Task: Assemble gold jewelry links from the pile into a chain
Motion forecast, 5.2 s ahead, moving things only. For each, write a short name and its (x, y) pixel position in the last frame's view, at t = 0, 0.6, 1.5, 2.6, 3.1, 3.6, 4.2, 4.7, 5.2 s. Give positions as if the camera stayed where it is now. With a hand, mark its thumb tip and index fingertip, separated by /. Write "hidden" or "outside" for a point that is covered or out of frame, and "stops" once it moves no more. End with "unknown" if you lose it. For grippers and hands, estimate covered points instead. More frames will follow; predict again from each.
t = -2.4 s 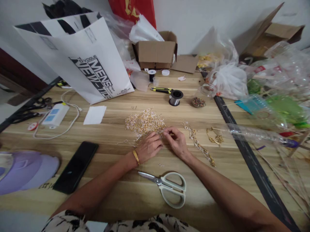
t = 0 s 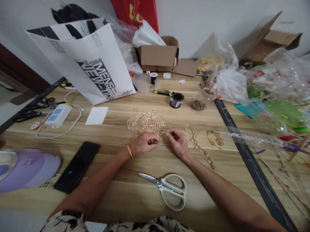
left hand: (157, 145)/(159, 144) (156, 132)/(157, 133) (158, 130)/(158, 132) (165, 134)/(165, 135) (161, 137)/(161, 138) (163, 138)/(162, 139) (159, 138)/(159, 140) (160, 139)/(159, 141) (161, 140)/(159, 143)

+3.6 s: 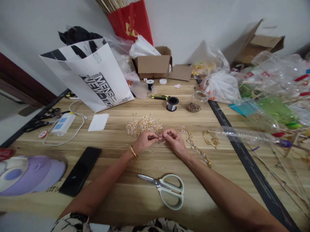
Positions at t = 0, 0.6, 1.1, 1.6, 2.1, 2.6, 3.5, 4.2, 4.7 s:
short gold link chain piece: (161, 136) (158, 137) (158, 138) (157, 138) (159, 137) (158, 138) (154, 142) (155, 141) (157, 141)
left hand: (159, 140)/(160, 141) (156, 140)/(157, 142) (157, 141)/(157, 143) (158, 142)/(157, 145) (157, 142)/(157, 144) (158, 143)/(158, 143) (158, 147)/(153, 141) (158, 147)/(155, 142) (157, 145)/(157, 144)
right hand: (164, 135)/(163, 136) (162, 137)/(161, 139) (162, 137)/(161, 138) (161, 139)/(159, 141) (163, 137)/(162, 138) (162, 138)/(160, 140) (158, 148)/(154, 147) (158, 146)/(156, 146) (158, 143)/(158, 145)

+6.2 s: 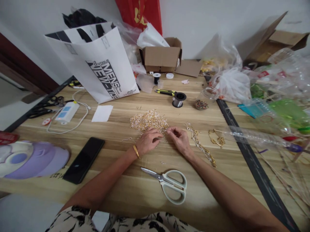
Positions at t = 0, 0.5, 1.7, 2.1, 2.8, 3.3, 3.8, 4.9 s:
left hand: (162, 140)/(164, 139) (163, 145)/(167, 144) (164, 144)/(165, 143) (168, 148)/(166, 148) (163, 145)/(162, 149) (161, 138)/(161, 140) (164, 131)/(163, 132) (164, 126)/(163, 127)
right hand: (168, 132)/(167, 133) (169, 131)/(168, 133) (168, 132)/(167, 134) (168, 132)/(167, 133) (166, 135)/(165, 136) (167, 134)/(167, 136) (166, 137)/(167, 140) (171, 137)/(172, 139)

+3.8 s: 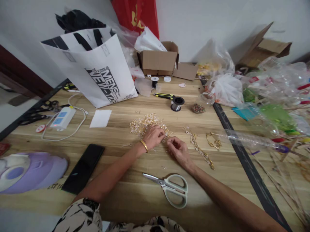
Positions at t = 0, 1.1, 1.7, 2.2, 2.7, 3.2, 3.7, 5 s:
short gold link chain piece: (166, 140) (170, 139) (172, 138) stops
left hand: (164, 135)/(163, 137) (165, 131)/(163, 133) (165, 131)/(162, 131) (166, 143)/(164, 142) (166, 144)/(165, 145) (164, 144)/(163, 146) unknown
right hand: (167, 143)/(168, 145) (172, 142)/(172, 144) (176, 138)/(175, 141) (178, 137)/(176, 139) stops

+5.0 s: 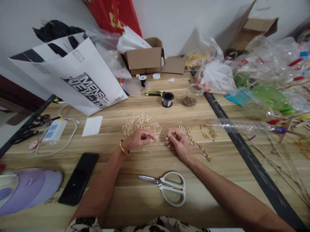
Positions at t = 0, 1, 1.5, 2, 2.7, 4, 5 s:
left hand: (155, 141)/(156, 142) (154, 140)/(154, 142) (155, 140)/(154, 143) (156, 144)/(153, 146) (153, 142)/(150, 145) (154, 142)/(155, 142) (155, 146)/(157, 146)

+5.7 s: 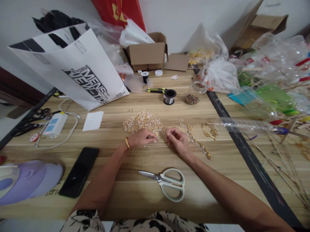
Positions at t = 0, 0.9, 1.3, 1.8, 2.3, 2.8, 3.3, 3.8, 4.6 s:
short gold link chain piece: (165, 133) (164, 133) (164, 134) (159, 137) (152, 147) (153, 145) stops
left hand: (155, 141)/(157, 142) (155, 142)/(156, 143) (155, 143)/(157, 143) (156, 139)/(159, 140) (152, 128)/(156, 128) (145, 130)/(149, 124) (155, 145)/(155, 148) stops
right hand: (167, 133)/(167, 136) (167, 133)/(167, 136) (166, 135)/(166, 137) (162, 141)/(161, 142) (157, 153)/(154, 153) (157, 152)/(154, 152) (158, 149)/(157, 149) stops

